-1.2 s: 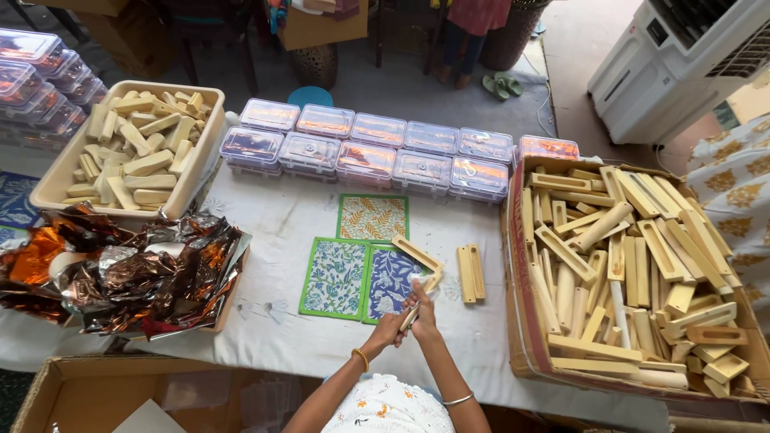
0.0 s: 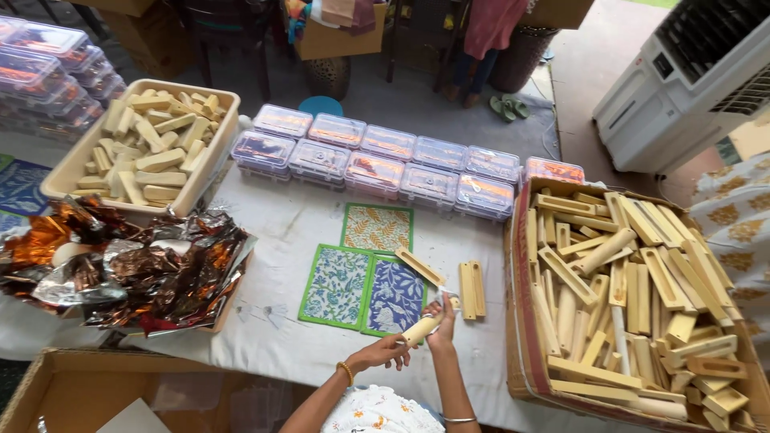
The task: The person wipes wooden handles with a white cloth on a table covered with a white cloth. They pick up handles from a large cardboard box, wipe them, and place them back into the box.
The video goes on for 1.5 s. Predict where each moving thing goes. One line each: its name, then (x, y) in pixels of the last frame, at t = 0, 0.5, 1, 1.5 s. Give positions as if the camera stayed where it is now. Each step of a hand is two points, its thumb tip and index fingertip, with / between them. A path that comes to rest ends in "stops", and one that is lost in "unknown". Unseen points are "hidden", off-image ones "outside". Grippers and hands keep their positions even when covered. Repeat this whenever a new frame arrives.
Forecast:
wooden handle: (427, 324) (422, 321) (402, 294) (378, 308)
small white wiping cloth: (443, 301) (434, 291) (410, 302) (405, 312)
left hand: (408, 344)/(410, 348) (404, 334)/(401, 349) (381, 302)/(380, 301) (373, 293)/(376, 302)
right hand: (449, 293)/(443, 304) (435, 290)/(432, 294) (396, 304)/(403, 306) (385, 329)/(390, 320)

